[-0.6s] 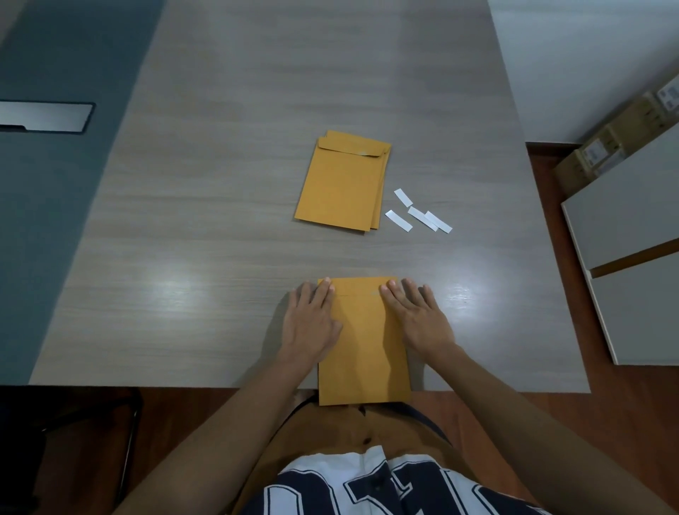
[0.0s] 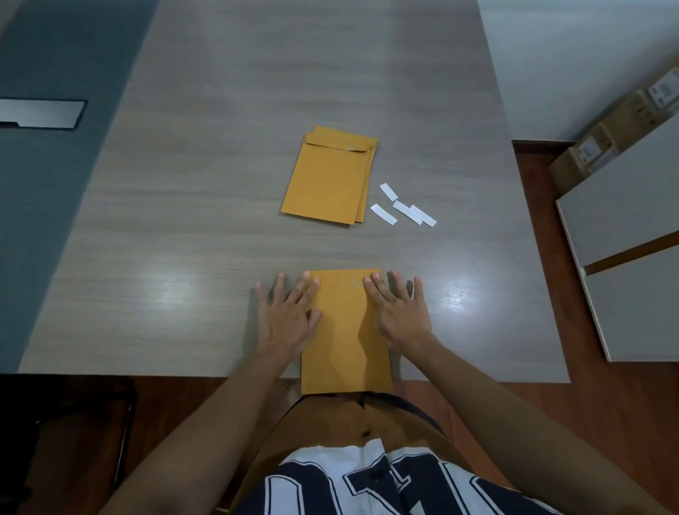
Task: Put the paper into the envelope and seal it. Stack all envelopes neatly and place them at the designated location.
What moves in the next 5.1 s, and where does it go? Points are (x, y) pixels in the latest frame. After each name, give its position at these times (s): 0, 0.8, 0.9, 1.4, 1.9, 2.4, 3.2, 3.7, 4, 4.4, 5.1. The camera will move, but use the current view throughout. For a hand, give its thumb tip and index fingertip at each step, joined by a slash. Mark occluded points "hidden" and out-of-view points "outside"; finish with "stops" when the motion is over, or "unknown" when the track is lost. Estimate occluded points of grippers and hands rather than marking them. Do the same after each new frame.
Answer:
yellow envelope: (346, 331) (367, 348) (368, 348) (353, 319) (330, 275) (315, 215) (326, 170) (323, 182) (310, 192) (292, 181) (294, 205)
stack of yellow envelopes: (331, 177) (331, 177) (331, 177) (331, 177) (331, 177) (331, 177) (331, 177) (325, 185) (313, 193) (296, 177) (299, 204)
left hand: (319, 306)/(315, 275) (327, 305)/(309, 291) (326, 308)/(313, 299) (315, 273)/(304, 270) (299, 237)/(296, 239) (285, 179)/(277, 165) (307, 135)/(293, 139) (309, 143)/(296, 154) (293, 146)/(292, 155) (266, 147)/(267, 144) (279, 195)/(273, 182)
right hand: (376, 310)/(369, 274) (375, 286)/(374, 285) (369, 291)/(367, 275) (370, 260)/(370, 250) (359, 226)/(366, 227) (350, 180)/(363, 185) (365, 146)/(367, 155) (342, 146)/(352, 161) (331, 137)/(337, 159) (317, 135)/(326, 149) (320, 183)/(323, 175)

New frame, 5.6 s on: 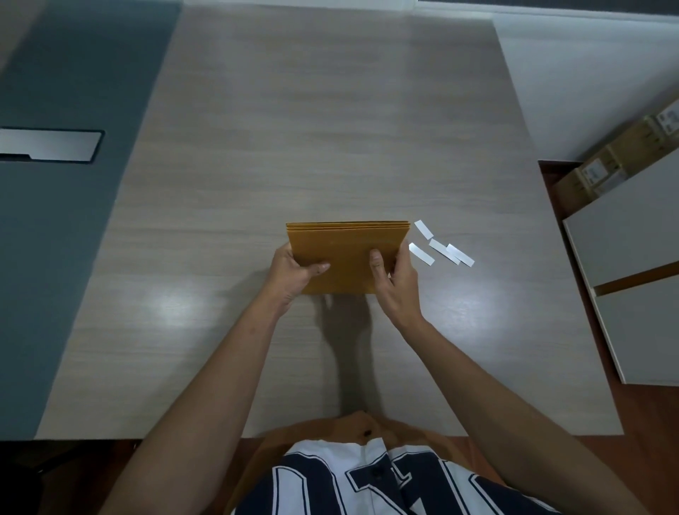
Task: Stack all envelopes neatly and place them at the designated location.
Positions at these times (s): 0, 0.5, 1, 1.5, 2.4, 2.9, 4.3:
yellow envelope: (346, 259) (352, 239) (452, 242) outside outside outside outside
stack of yellow envelopes: (346, 256) (352, 237) (457, 241) outside outside outside outside
left hand: (332, 267)/(321, 242) (329, 259)/(320, 238) (424, 261)/(410, 233) (675, 341)/(657, 303) outside outside outside
right hand: (373, 247)/(381, 233) (381, 240)/(386, 243) (489, 250)/(492, 255) outside outside outside outside

